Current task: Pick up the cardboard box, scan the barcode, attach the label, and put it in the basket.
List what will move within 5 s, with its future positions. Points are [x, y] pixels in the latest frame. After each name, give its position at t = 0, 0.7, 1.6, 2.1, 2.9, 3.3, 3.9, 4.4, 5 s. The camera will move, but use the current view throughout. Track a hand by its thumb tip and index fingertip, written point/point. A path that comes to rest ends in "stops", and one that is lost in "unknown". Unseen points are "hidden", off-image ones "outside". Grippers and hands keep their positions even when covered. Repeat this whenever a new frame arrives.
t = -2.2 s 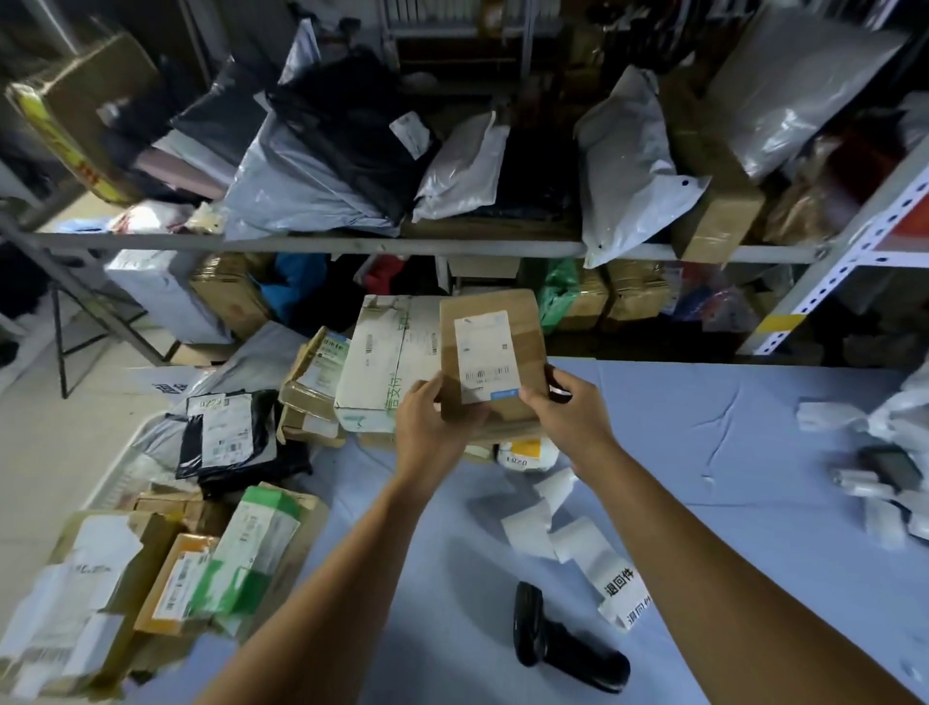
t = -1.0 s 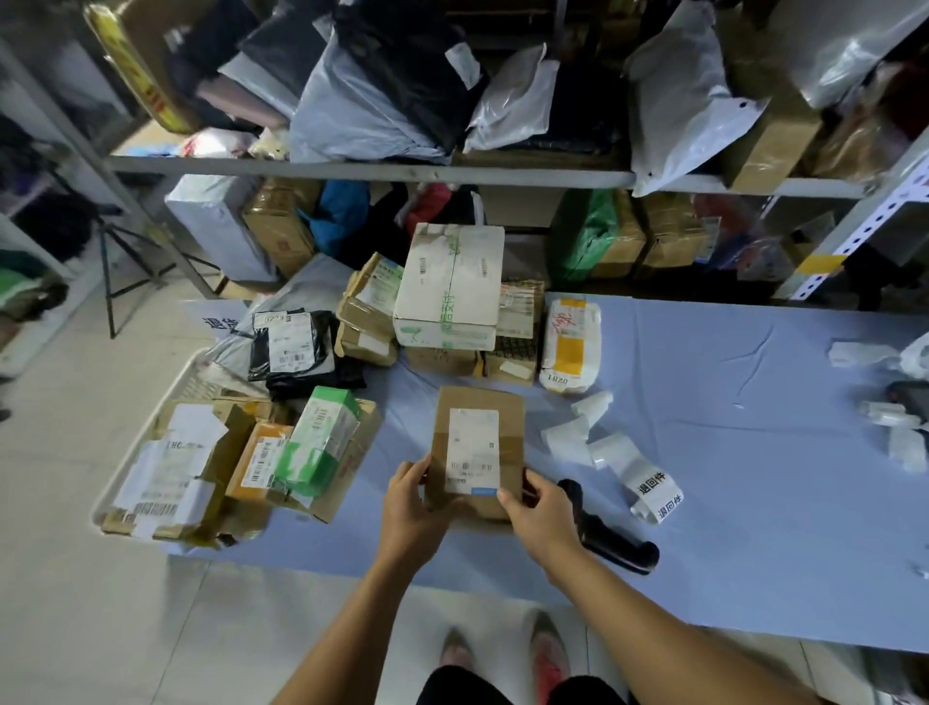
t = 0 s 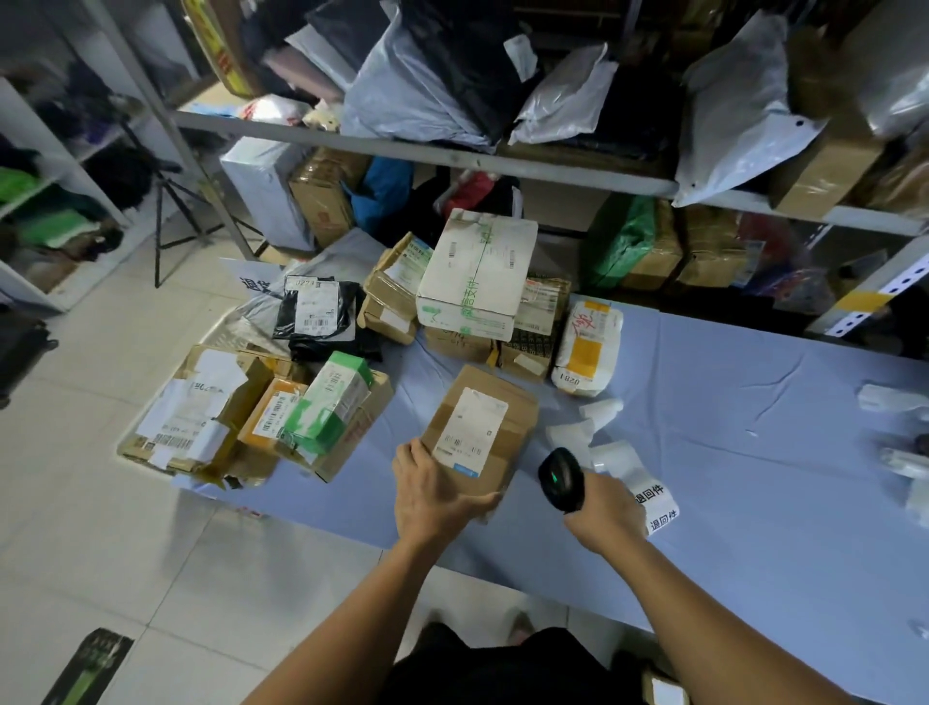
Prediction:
brown cardboard box with white and blue shipping label: [476, 433] [456, 442] [466, 438] [479, 443] stops
black handheld barcode scanner: [568, 484] [534, 429] [573, 477] [573, 513] [583, 529] stops
strip of white return labels: [624, 468] [624, 468] [624, 468] [624, 468] [620, 477] [609, 452] [609, 460] [605, 469] [587, 443]
left hand: [504, 491]/[436, 449] [462, 501]/[388, 431] [480, 497]/[417, 453] [496, 499]/[438, 471] [541, 462]/[525, 438] [615, 475]/[616, 450] [630, 460]/[624, 460] [620, 446]/[607, 460] [588, 429]/[579, 436]
right hand: [575, 510]/[571, 487] [541, 438]/[521, 417] [571, 507]/[581, 477] [571, 543]/[584, 507] [661, 510]/[675, 477] [642, 459]/[648, 437] [639, 464]/[642, 436] [641, 467]/[645, 453] [601, 394]/[606, 400]

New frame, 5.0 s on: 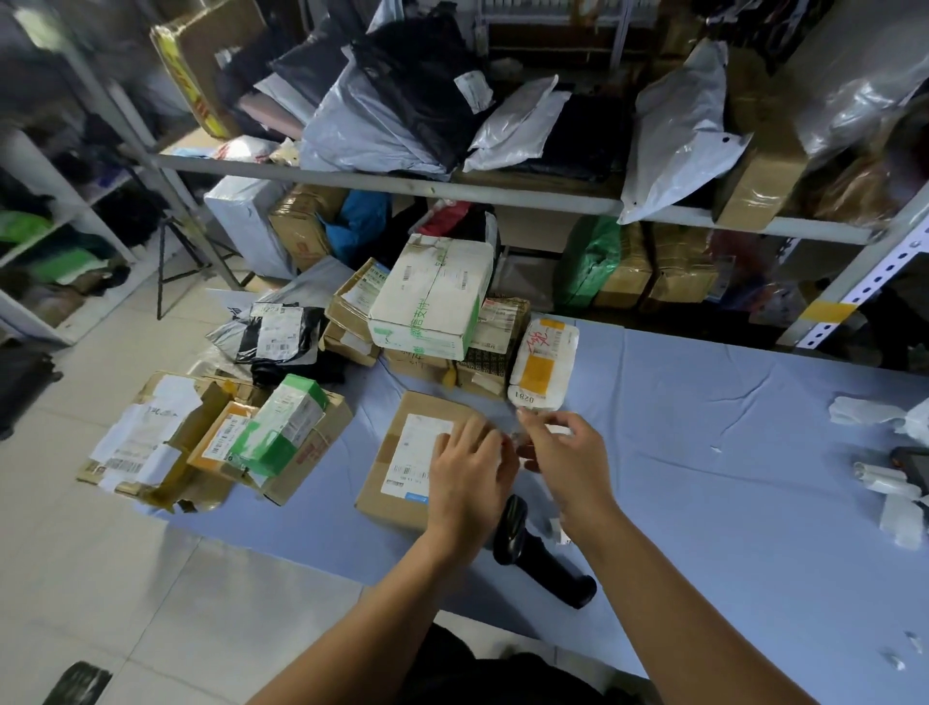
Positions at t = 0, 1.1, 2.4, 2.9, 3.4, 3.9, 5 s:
brown cardboard box with white and blue shipping label: [421, 461] [421, 461] [395, 468] [171, 465] outside outside [233, 410]
strip of white return labels: [534, 462] [572, 478] stops
white return sticker with black characters: [520, 439] [427, 429] [400, 442] [182, 423] outside outside [233, 401]
left hand: [509, 446]/[502, 453] [403, 415]/[410, 423] [381, 474]/[370, 442] [129, 481]/[116, 437] outside outside [208, 421]/[214, 399]
right hand: [520, 410]/[529, 415] [437, 432]/[434, 425] [411, 473]/[425, 453] [190, 465]/[204, 431] outside outside [228, 417]/[238, 402]

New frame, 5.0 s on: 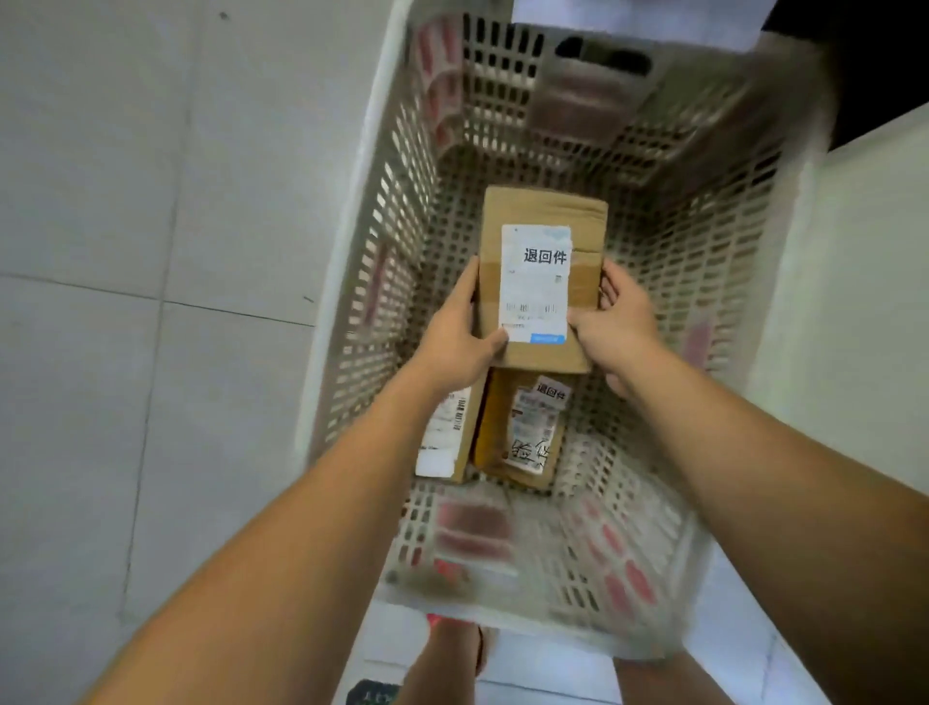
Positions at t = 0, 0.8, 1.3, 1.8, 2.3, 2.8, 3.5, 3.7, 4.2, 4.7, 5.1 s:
brown cardboard box with white and blue shipping label: [540, 281] [569, 294] [567, 318] [567, 318] hidden hidden hidden hidden hidden hidden hidden
white return sticker with black characters: [544, 256] [576, 278] [579, 291] [579, 291] hidden hidden hidden hidden hidden hidden hidden
left hand: [505, 332]/[480, 254] [517, 340]/[527, 267] unknown
right hand: [557, 312]/[572, 261] [577, 355]/[585, 306] unknown

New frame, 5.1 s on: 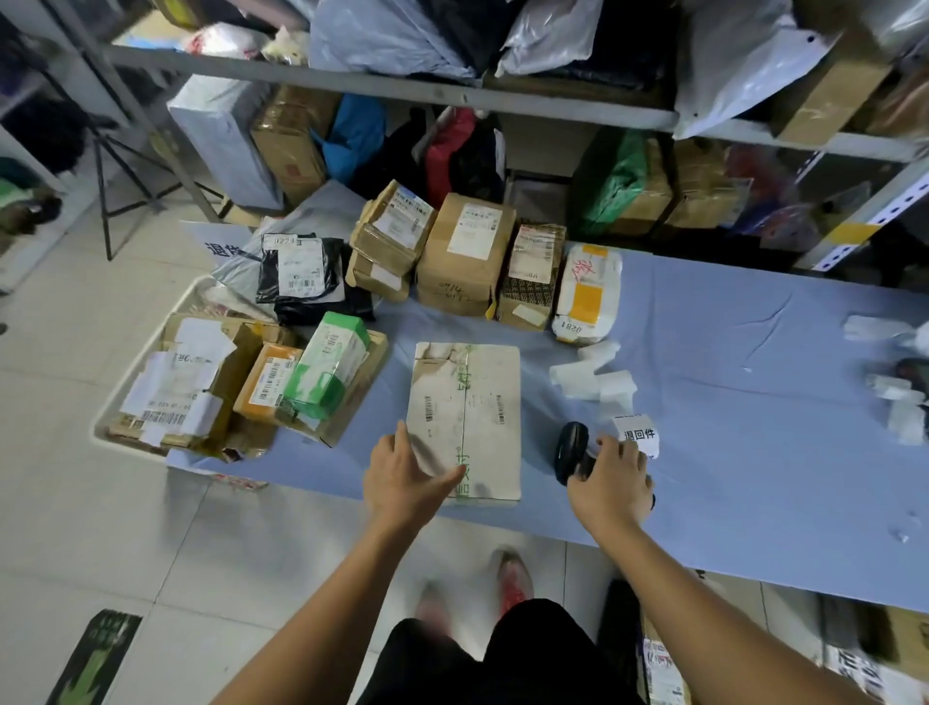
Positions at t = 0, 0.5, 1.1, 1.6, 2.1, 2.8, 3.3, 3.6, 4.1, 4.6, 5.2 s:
black handheld barcode scanner: [579, 458] [570, 431] [589, 394] [600, 405] [608, 406] [594, 459] [590, 469] [621, 471] stops
strip of white return labels: [618, 404] [618, 404] [618, 404] [618, 404] [618, 404] [618, 404] [618, 404] [618, 404] [600, 415] stops
left hand: [465, 464]/[409, 428] [484, 476]/[421, 440] [485, 476]/[409, 433] [483, 476]/[401, 428] [482, 475]/[402, 428] [486, 476]/[413, 433] [487, 475]/[426, 438] [505, 439]/[473, 400] [593, 435]/[595, 414] [619, 418]/[609, 426] [619, 405]/[613, 423]
right hand: [584, 471]/[598, 448] [594, 445]/[581, 431] [611, 404]/[594, 383] [629, 416]/[607, 397] [633, 415]/[614, 394] [616, 488]/[602, 456] [588, 493]/[594, 466] [614, 470]/[633, 465] [629, 439]/[635, 427] [616, 425]/[633, 412] [631, 422]/[639, 412]

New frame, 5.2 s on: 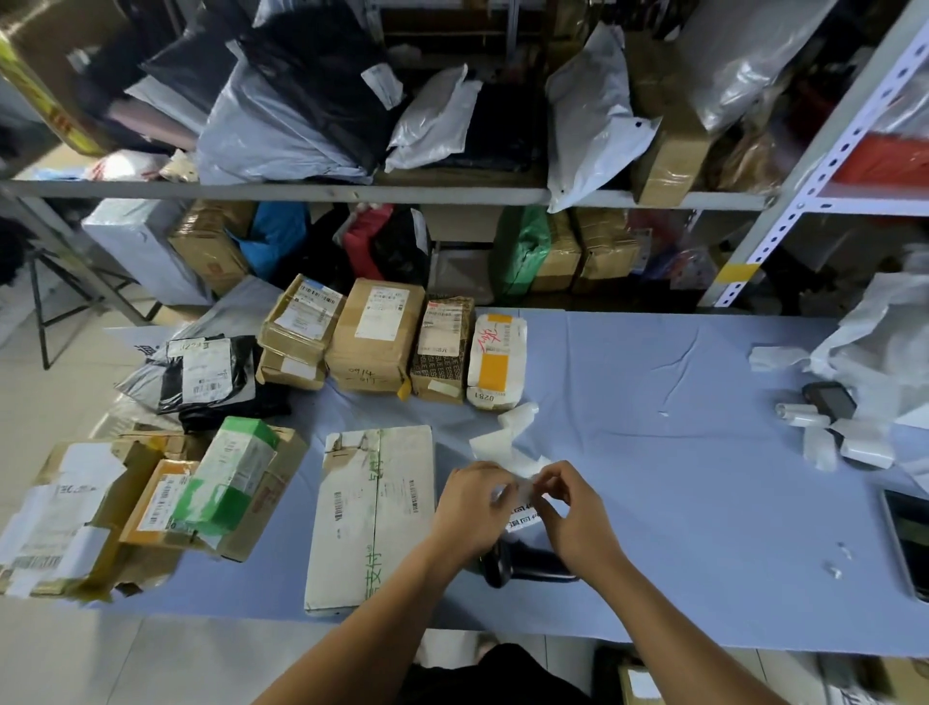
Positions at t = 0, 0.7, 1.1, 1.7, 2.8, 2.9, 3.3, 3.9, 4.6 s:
white cardboard box with green-printed tape: [372, 516] [372, 516] [372, 516] [372, 516] [372, 516] [372, 516] [369, 511] [353, 502] outside
strip of white return labels: [521, 480] [530, 499] [534, 468] stops
white return sticker with black characters: hidden [493, 455] [453, 466] [421, 467] [393, 461] [398, 461] [394, 461] [372, 441] outside
left hand: [515, 482]/[512, 501] [502, 471]/[502, 461] [463, 466]/[449, 444] [403, 465]/[402, 471] [378, 467]/[378, 449] [382, 471]/[395, 456] [335, 493]/[317, 489] [335, 526]/[316, 499] outside
right hand: [532, 496]/[536, 486] [507, 438]/[507, 440] [472, 465]/[477, 445] [426, 464]/[445, 440] [404, 461]/[406, 464] [407, 462]/[406, 454] [405, 501]/[427, 479] [389, 500]/[397, 472] outside

